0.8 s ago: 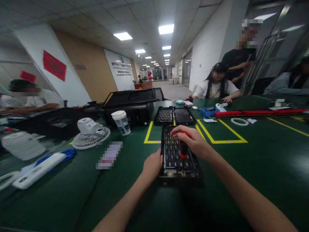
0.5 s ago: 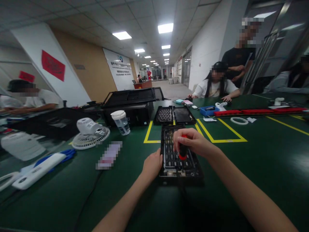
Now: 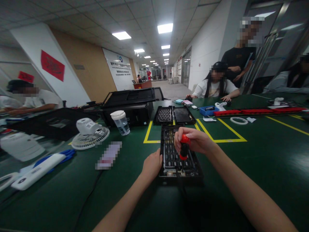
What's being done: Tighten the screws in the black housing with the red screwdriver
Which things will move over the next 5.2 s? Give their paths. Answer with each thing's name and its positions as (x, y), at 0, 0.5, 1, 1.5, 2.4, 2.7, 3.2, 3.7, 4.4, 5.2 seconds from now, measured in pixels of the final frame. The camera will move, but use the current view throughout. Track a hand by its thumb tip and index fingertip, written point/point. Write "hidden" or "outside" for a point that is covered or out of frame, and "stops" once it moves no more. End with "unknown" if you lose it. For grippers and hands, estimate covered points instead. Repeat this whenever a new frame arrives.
right hand: (187, 136)/(181, 140) (189, 138)/(182, 140) (188, 138)/(181, 140) (187, 138)/(180, 138) (186, 137)/(182, 137) (186, 138)/(183, 137) (184, 137)/(183, 136) (181, 137)/(182, 136) (178, 136)/(184, 135) (178, 134)/(186, 135)

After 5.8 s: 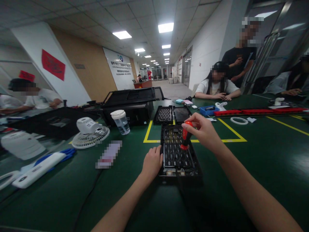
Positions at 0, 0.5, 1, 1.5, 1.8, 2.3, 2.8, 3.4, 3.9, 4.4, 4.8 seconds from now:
red and black screwdriver: (185, 141) (199, 134) (198, 136) (196, 137) (198, 134) (208, 131) (214, 135) (213, 138) (213, 146) stops
small screw: hidden hidden hidden hidden hidden (180, 154) (179, 156) (180, 158) stops
left hand: (162, 154)/(162, 146) (173, 157)/(175, 154) (174, 161)/(175, 159) (174, 160)/(173, 160) (172, 159)/(172, 159) (177, 157)/(179, 155) (177, 161)/(179, 157) (177, 161)/(179, 157) (178, 163)/(182, 161) (179, 162)/(182, 161) (177, 157)/(183, 155)
right hand: (184, 126)/(187, 125) (201, 111)/(197, 113) (199, 113)/(197, 114) (198, 114)/(196, 115) (205, 113)/(202, 114) (226, 104)/(227, 113) (249, 100)/(249, 120) (245, 103)/(249, 124) (264, 116)/(254, 138) (260, 116)/(253, 140) (265, 118)/(255, 140)

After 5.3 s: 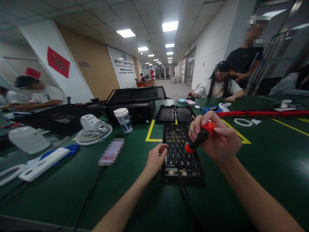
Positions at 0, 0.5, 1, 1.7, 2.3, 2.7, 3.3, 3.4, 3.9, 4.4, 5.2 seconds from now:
red and black screwdriver: (195, 143) (178, 143) (175, 145) (175, 145) (174, 146) (172, 149) (170, 152) stops
left hand: (166, 150)/(168, 147) (163, 153)/(163, 148) (164, 153)/(164, 151) (164, 153)/(164, 151) (163, 154)/(164, 151) (163, 153)/(164, 152) stops
right hand: (217, 129)/(211, 126) (183, 131)/(183, 126) (179, 133)/(179, 128) (179, 133)/(179, 128) (179, 134)/(178, 129) (179, 136)/(175, 132) (170, 147)/(171, 139) (169, 147)/(171, 138) (168, 146)/(176, 139) (176, 139)/(172, 135) (171, 144)/(176, 139)

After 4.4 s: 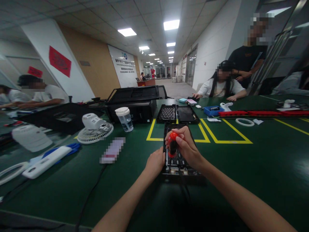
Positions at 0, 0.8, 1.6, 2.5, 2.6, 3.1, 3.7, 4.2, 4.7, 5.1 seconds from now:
right hand: (178, 138)/(174, 134) (173, 143)/(178, 139) (170, 146)/(175, 139) (169, 146)/(178, 141) (169, 147)/(178, 141) (169, 145)/(179, 141) (173, 140)/(172, 137) (175, 133)/(167, 132) (171, 136)/(166, 132) (169, 138)/(169, 133)

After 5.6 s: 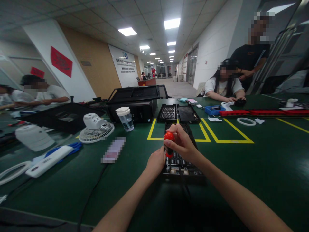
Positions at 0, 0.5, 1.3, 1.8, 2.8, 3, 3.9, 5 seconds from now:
right hand: (166, 142)/(170, 137) (163, 144)/(170, 140) (161, 147)/(160, 136) (169, 141)/(159, 134) (166, 143)/(163, 135) (165, 143)/(165, 135) (165, 141)/(172, 137) (167, 140)/(176, 141)

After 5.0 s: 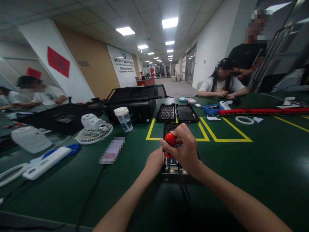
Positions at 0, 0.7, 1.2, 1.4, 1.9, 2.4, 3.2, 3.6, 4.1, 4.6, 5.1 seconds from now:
right hand: (164, 140)/(174, 140) (165, 140)/(171, 135) (163, 138)/(164, 138) (171, 130)/(165, 132) (171, 133)/(163, 135) (173, 133)/(167, 131) (169, 137)/(166, 133) (166, 139)/(167, 135) (165, 139)/(167, 136) (164, 137)/(169, 137) (164, 135)/(171, 137)

